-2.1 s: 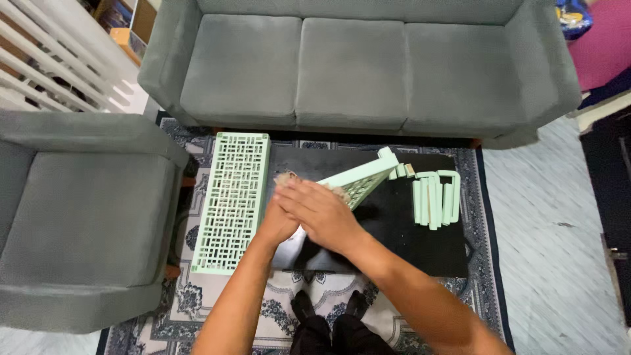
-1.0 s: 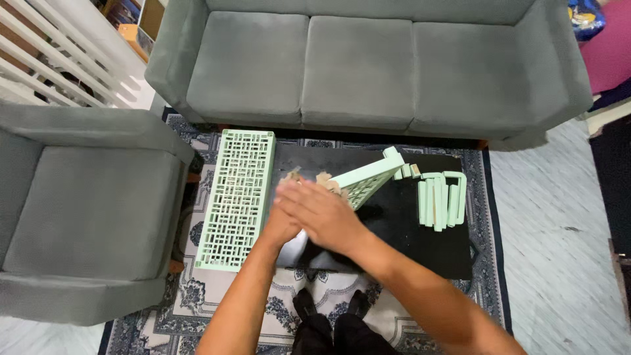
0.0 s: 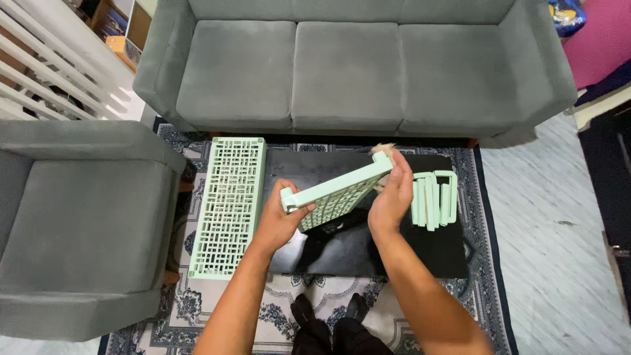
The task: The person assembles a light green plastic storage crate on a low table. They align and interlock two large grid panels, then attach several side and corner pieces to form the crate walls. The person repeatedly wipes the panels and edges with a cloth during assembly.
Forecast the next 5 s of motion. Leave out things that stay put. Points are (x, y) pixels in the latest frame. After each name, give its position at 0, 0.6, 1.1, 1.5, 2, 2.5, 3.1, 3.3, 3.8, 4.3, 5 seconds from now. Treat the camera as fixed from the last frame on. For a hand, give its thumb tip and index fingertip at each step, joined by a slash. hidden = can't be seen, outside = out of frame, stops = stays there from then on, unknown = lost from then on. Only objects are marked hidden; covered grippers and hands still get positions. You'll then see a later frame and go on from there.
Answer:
light green plastic lattice panel: (336, 197) (381, 181) (351, 202) (350, 206) (358, 207) (349, 210) stops
beige wiping cloth: (385, 158) (333, 168) (435, 182) (448, 200) (443, 191) (413, 192) (400, 193) (395, 200) (411, 184) (436, 178) (402, 186)
left hand: (313, 206)/(298, 194) (338, 204)/(330, 172) (340, 207)/(342, 190) (350, 205)/(363, 198) (357, 209)/(370, 201) (358, 206)/(365, 201) (359, 204)/(365, 201) (358, 205)/(364, 201) (359, 205)/(365, 201) (361, 204)/(365, 200) (366, 203)/(368, 200)
right hand: (398, 171)/(394, 156) (335, 200)/(326, 172) (423, 190)/(431, 169) (445, 203)/(450, 188) (439, 198)/(450, 185) (401, 201)/(399, 188) (392, 203)/(386, 192) (399, 206)/(388, 201) (418, 182)/(417, 179) (435, 185)/(438, 177) (403, 194)/(398, 184)

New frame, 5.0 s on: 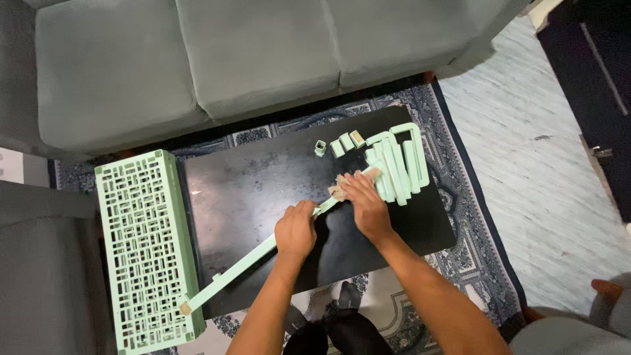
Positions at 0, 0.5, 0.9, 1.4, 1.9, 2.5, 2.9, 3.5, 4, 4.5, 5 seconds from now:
light green plastic lattice panel: (296, 227) (295, 225) (296, 226) (297, 227) (285, 234) (288, 234) (287, 231) (291, 229) (285, 232) (291, 228) (288, 226)
beige wiping cloth: (350, 184) (356, 179) (340, 183) (324, 205) (297, 216) (293, 212) (265, 244) (271, 231) (260, 240) (250, 249) (253, 249)
left hand: (312, 216)/(314, 212) (312, 216)/(315, 210) (311, 216)/(315, 210) (291, 242)/(285, 221) (254, 266)/(246, 259) (253, 265)/(244, 263) (253, 266)/(247, 260) (253, 264)/(249, 258) (222, 307)/(170, 277) (221, 296)/(207, 293) (218, 297)/(203, 294)
right hand: (354, 195)/(344, 183) (367, 184)/(357, 175) (347, 193)/(338, 183) (326, 214)/(318, 206) (298, 229)/(287, 218) (306, 223)/(290, 209) (263, 265)/(244, 247) (265, 258)/(249, 246) (254, 268)/(243, 248) (249, 263)/(235, 250) (270, 253)/(252, 242)

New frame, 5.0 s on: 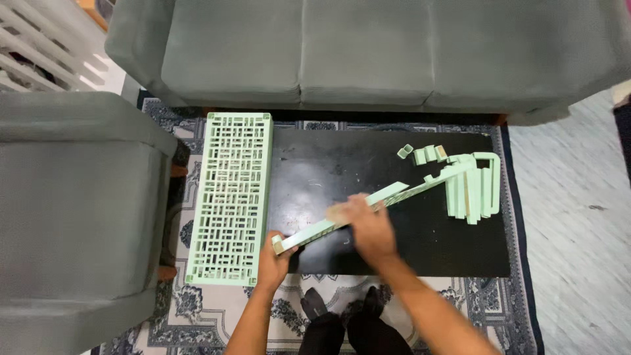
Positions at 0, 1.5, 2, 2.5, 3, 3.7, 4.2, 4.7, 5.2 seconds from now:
light green plastic lattice panel: (373, 202) (373, 207) (369, 207) (371, 205) (377, 207) (358, 229) (387, 227) (386, 221) (424, 197)
beige wiping cloth: (343, 212) (276, 248) (388, 191) (307, 229) (306, 234) (385, 213) (444, 189) (462, 166) (506, 153)
left hand: (295, 248)/(283, 241) (288, 251)/(285, 238) (295, 248)/(283, 243) (294, 248)/(282, 243) (295, 250)/(283, 242) (367, 235)/(361, 201) (437, 207)/(432, 200) (444, 205)/(444, 185) (390, 211)/(374, 185)
right hand: (358, 220)/(344, 205) (292, 264)/(271, 251) (400, 206)/(391, 184) (307, 244)/(292, 230) (313, 245)/(297, 231) (380, 240)/(385, 201) (461, 196)/(443, 170) (462, 179)/(454, 158) (511, 158)/(524, 137)

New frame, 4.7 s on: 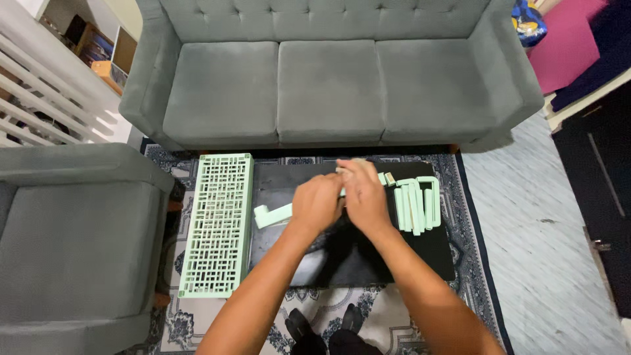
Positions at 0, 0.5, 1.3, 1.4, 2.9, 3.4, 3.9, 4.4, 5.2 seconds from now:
light green plastic lattice panel: (308, 209) (335, 194) (333, 194) (333, 195) (337, 196) (333, 195) (341, 191) (331, 192) (334, 191)
beige wiping cloth: (349, 170) (385, 162) (352, 174) (368, 172) (377, 166) (360, 178) (289, 189) (385, 163) (384, 167)
left hand: (345, 197)/(344, 184) (313, 204)/(302, 187) (314, 205)/(299, 194) (314, 205)/(298, 195) (317, 205)/(300, 195) (316, 205)/(301, 196) (310, 205)/(308, 192) (310, 201)/(294, 193) (314, 202)/(297, 193)
right hand: (349, 178)/(344, 165) (388, 165)/(395, 152) (359, 191)/(343, 176) (379, 186)/(366, 170) (395, 154)/(382, 153) (366, 187)/(366, 170) (299, 203)/(284, 194) (398, 166)/(393, 156) (396, 163)/(381, 154)

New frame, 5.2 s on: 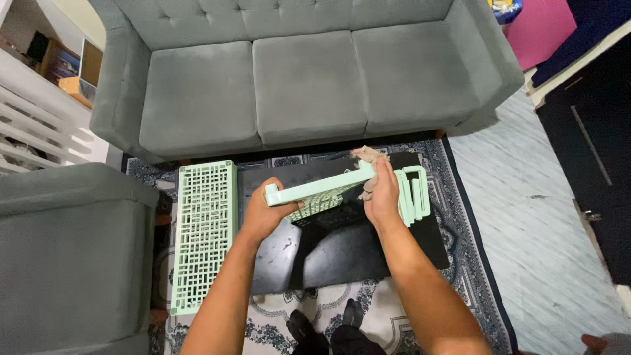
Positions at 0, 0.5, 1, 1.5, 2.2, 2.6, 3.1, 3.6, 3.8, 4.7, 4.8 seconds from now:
light green plastic lattice panel: (320, 193) (312, 196) (325, 193) (323, 196) (329, 201) (323, 210) (307, 225) (322, 221) (319, 220) stops
beige wiping cloth: (370, 164) (332, 163) (265, 209) (365, 163) (361, 177) (372, 188) (384, 200) (405, 199) (396, 199) (387, 201) (387, 196)
left hand: (301, 206)/(282, 199) (298, 204)/(278, 199) (291, 204)/(281, 183) (307, 205)/(289, 197) (327, 210)/(330, 195) (345, 208)/(344, 190) (365, 223)/(369, 211) (314, 225)/(315, 218) stops
right hand: (381, 158)/(366, 150) (328, 172)/(327, 151) (272, 214)/(252, 195) (372, 169)/(366, 152) (363, 176)/(359, 168) (329, 204)/(315, 190) (386, 197)/(385, 191) (405, 197)/(403, 192) (395, 202)/(395, 194) (388, 210)/(380, 198) (387, 208)/(387, 191)

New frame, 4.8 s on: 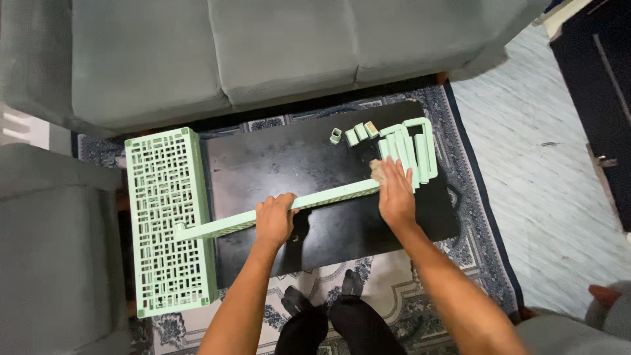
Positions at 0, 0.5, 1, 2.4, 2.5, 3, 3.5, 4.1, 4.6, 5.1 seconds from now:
light green plastic lattice panel: (296, 205) (305, 201) (295, 202) (278, 222) (273, 226) (265, 227) (263, 223) (257, 220) (259, 219) (254, 215)
beige wiping cloth: (381, 171) (372, 176) (258, 203) (252, 196) (242, 210) (226, 210) (159, 225) (174, 241) (177, 263) (160, 217)
left hand: (296, 211)/(294, 204) (211, 231)/(194, 214) (210, 233)/(181, 215) (198, 245)/(202, 235) (196, 243)/(201, 232) (160, 239)/(189, 229) (173, 233)/(180, 214) (163, 231)/(171, 213) (163, 225)/(170, 208) (157, 227)/(162, 206)
right hand: (381, 186)/(380, 165) (367, 183)/(378, 163) (253, 213)/(255, 192) (251, 211)/(253, 189) (236, 219)/(239, 196) (227, 202)/(225, 189) (169, 242)/(160, 220) (177, 243)/(174, 231) (178, 275)/(173, 260) (158, 236)/(156, 221)

